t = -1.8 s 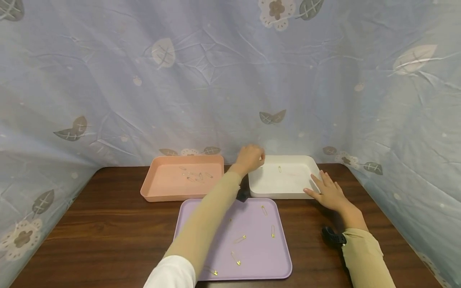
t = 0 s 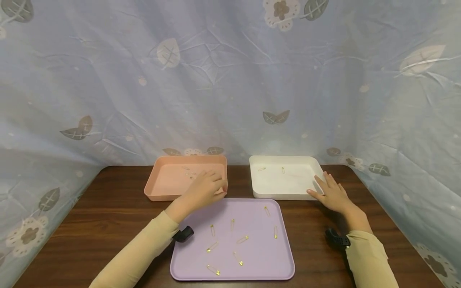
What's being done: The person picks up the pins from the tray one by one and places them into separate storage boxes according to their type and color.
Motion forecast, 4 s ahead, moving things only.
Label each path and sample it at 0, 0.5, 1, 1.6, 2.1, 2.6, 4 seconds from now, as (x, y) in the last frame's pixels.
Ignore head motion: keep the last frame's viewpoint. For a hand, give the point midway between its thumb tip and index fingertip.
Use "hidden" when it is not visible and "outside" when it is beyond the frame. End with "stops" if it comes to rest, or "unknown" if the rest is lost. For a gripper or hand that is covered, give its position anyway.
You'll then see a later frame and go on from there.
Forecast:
gold safety pin: (212, 230) (212, 230) (212, 230) (213, 231) (215, 230) (215, 228) (234, 203)
left hand: (224, 191) (218, 202) (215, 213) (212, 227) (210, 228) (209, 227) (227, 202)

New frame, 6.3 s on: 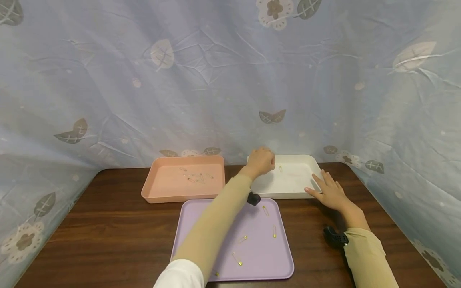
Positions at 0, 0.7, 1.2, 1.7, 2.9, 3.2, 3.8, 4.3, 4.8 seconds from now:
left hand: (270, 165) (267, 165) (267, 164) (265, 163) (243, 179) (236, 188) (232, 202) (231, 218) (229, 221)

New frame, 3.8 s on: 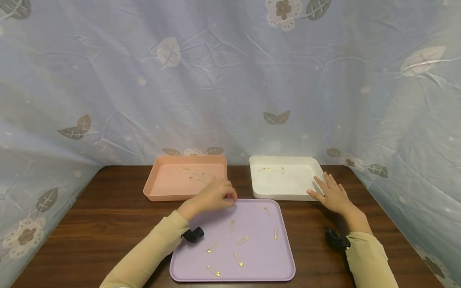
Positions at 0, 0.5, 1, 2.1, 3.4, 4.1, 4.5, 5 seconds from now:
left hand: (234, 203) (233, 218) (232, 221) (229, 215) (249, 193) (261, 180) (264, 176) (265, 172)

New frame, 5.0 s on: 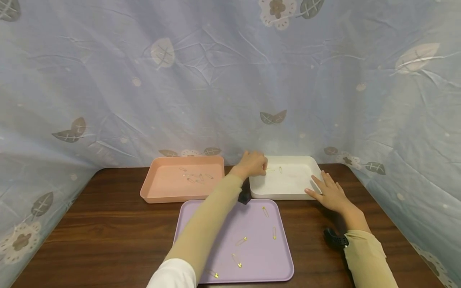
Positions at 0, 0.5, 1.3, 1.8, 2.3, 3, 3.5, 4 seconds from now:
left hand: (262, 171) (264, 169) (261, 170) (253, 173) (244, 186) (225, 204) (215, 225) (209, 243)

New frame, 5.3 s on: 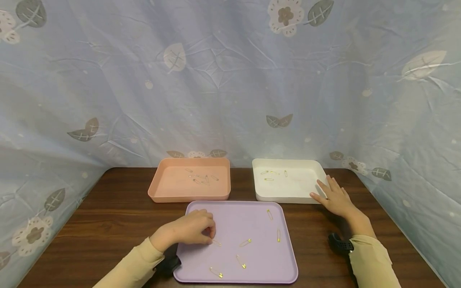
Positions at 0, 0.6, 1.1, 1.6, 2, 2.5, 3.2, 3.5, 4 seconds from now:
gold safety pin: (215, 243) (215, 242) (219, 235) (228, 225) (237, 218) (248, 209) (265, 188) (272, 183) (279, 179)
left hand: (210, 239) (207, 240) (211, 234) (220, 223) (232, 216) (243, 205) (261, 187) (266, 182) (273, 177)

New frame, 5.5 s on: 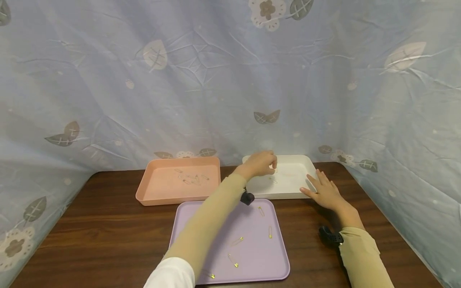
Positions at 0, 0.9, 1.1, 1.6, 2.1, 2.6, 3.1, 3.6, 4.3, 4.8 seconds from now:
left hand: (273, 170) (265, 179) (260, 183) (243, 196) (238, 209) (241, 221) (241, 234) (238, 238) (234, 239) (231, 235)

